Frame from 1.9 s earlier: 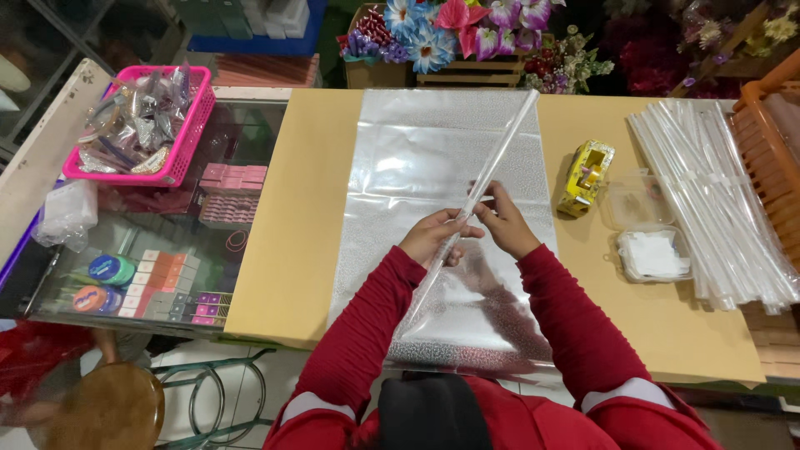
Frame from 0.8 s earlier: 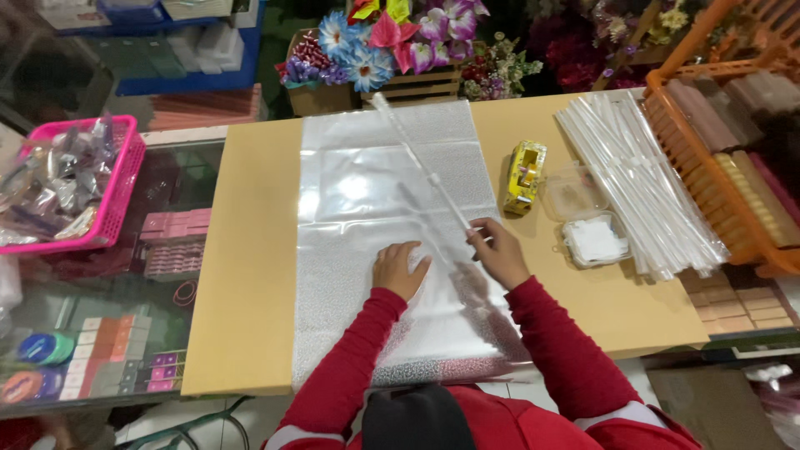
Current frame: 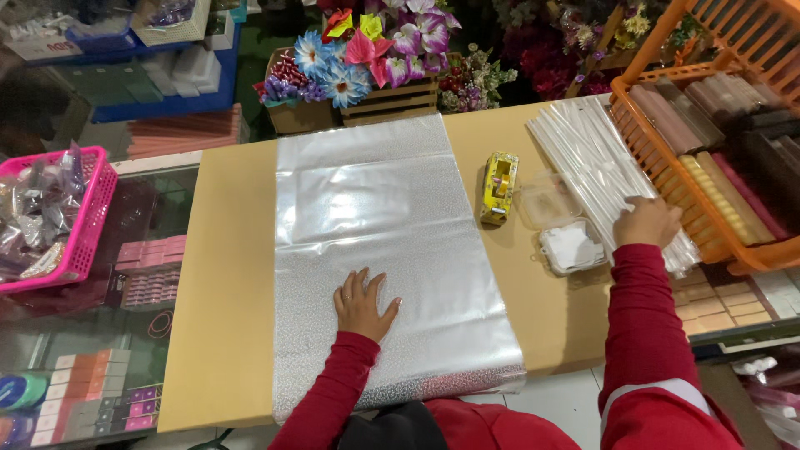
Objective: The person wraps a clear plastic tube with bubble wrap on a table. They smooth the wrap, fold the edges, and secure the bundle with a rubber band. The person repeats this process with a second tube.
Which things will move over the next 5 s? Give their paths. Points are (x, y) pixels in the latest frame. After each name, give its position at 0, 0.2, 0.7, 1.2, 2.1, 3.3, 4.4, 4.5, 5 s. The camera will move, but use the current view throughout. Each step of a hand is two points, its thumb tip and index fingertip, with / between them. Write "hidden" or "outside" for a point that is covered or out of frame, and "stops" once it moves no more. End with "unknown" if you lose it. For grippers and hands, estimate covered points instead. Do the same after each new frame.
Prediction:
clear patterned plastic wrapping sheet: (381, 247) (381, 247) (381, 247) (386, 276) (386, 262) (384, 264) (382, 257) (381, 256) (384, 248)
left hand: (397, 300)/(382, 276) (399, 300)/(382, 277) (367, 360)/(364, 311) (336, 331)/(336, 302) (328, 329)/(335, 274) (311, 249)/(312, 245) (390, 301)/(387, 269) (389, 295)/(381, 262) (365, 268)/(354, 254)
right hand: (627, 212)/(622, 200) (522, 237)/(524, 219) (443, 350)/(437, 310) (434, 283)/(434, 284) (449, 257)/(445, 239) (475, 238)/(469, 234) (471, 228)/(499, 213) (459, 245)/(476, 217) (423, 259)/(424, 246)

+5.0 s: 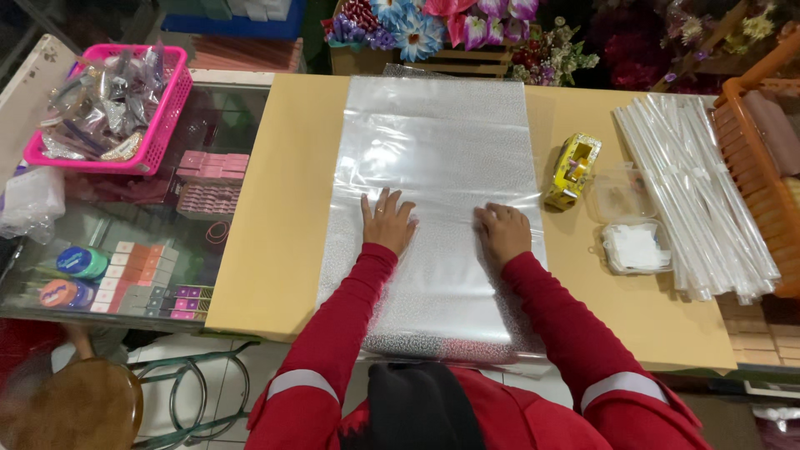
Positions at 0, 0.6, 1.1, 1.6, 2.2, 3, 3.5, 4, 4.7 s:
clear patterned plastic wrapping sheet: (435, 206) (423, 187) (470, 115) (433, 198) (428, 192) (434, 193) stops
left hand: (416, 220)/(410, 204) (436, 191)/(381, 176) (464, 180)/(479, 174) (427, 270)/(451, 251) (432, 273)/(431, 239) (420, 274)/(413, 241) (418, 260)/(412, 236) (406, 252)/(411, 237) (401, 274)/(395, 257)
right hand: (476, 224)/(479, 211) (444, 240)/(441, 231) (496, 210)/(474, 201) (524, 245)/(545, 224) (535, 257)/(553, 224) (479, 268)/(487, 248) (477, 262)/(485, 242) (473, 268)/(470, 258) (471, 277)/(471, 264)

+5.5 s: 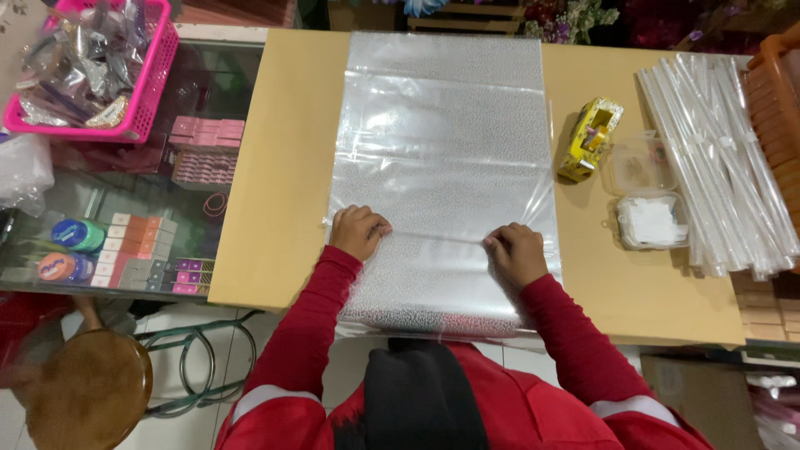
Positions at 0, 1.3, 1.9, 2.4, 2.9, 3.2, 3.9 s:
left hand: (384, 232)/(384, 229) (390, 235)/(386, 235) (387, 223)/(388, 225) (382, 236)/(385, 236) (383, 248)/(377, 242) (379, 240)/(374, 239) (367, 240)/(363, 237)
right hand: (487, 242)/(491, 241) (494, 248)/(489, 243) (494, 242)/(498, 240) (495, 253)/(492, 250) stops

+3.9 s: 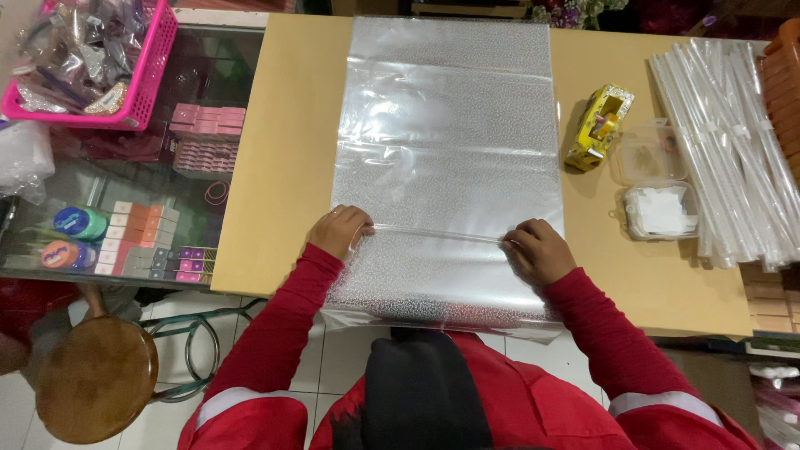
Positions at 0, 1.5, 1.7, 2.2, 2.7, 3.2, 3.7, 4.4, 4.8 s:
left hand: (371, 228)/(367, 225) (375, 215)/(366, 212) (376, 208)/(365, 211) (379, 206)/(372, 204) (370, 205)/(373, 202) (377, 210)/(366, 204) (378, 221)/(371, 220) (396, 208)/(379, 210) (387, 201)/(380, 201)
right hand: (504, 244)/(506, 240) (512, 224)/(514, 223) (511, 221)/(514, 219) (508, 222)/(513, 221) (514, 209)/(519, 208) (509, 214)/(518, 214) (518, 229)/(520, 225) (519, 219)/(521, 213) (529, 213)/(525, 205)

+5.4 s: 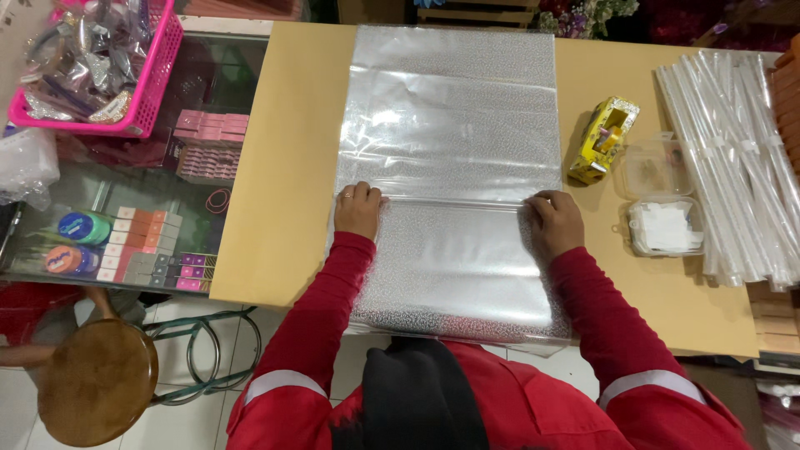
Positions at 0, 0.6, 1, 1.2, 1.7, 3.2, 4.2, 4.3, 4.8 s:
clear patterned plastic wrapping sheet: (452, 153) (448, 146) (449, 194) (449, 201) (450, 198) (453, 193) (450, 173) (451, 171) (455, 164)
left hand: (387, 197)/(374, 196) (380, 188)/(373, 183) (378, 231)/(373, 228) (373, 234)/(372, 228) (388, 230)/(377, 218) (413, 209)/(399, 198) (408, 182)/(401, 172) (407, 175)/(400, 170) (414, 164)/(405, 156)
right hand: (527, 206)/(526, 201) (532, 197)/(528, 188) (546, 243)/(538, 228) (545, 239)/(541, 232) (530, 232)/(537, 224) (509, 215)/(509, 205) (510, 191)/(512, 177) (510, 188)/(513, 175) (509, 176)/(510, 161)

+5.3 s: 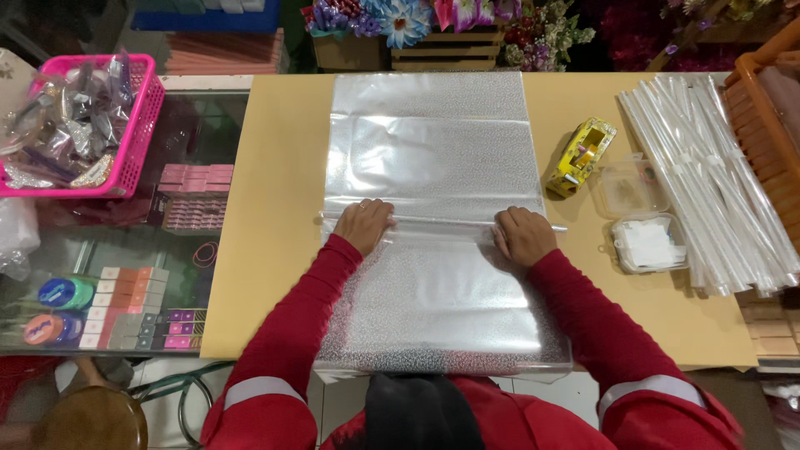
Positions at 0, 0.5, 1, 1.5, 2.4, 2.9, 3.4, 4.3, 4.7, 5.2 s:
clear patterned plastic wrapping sheet: (442, 222) (442, 240) (418, 199) (368, 186) (362, 178) (361, 180) (368, 184) (365, 186) (364, 182) (428, 238)
left hand: (395, 222)/(388, 212) (424, 245)/(415, 238) (416, 213)/(414, 206) (352, 171)/(366, 168) (356, 172)/(371, 167) (351, 169)/(369, 163) (357, 174)/(375, 168) (352, 175)/(367, 173) (360, 179)/(373, 172) (425, 239)/(435, 242)
right hand: (494, 230)/(501, 222) (484, 243)/(506, 232) (523, 197)/(550, 166) (484, 266)/(479, 264) (481, 264)/(478, 270) (491, 280)/(469, 276) (482, 327)/(461, 281) (491, 328)/(455, 283) (461, 337)/(440, 290) (564, 189)/(570, 150)

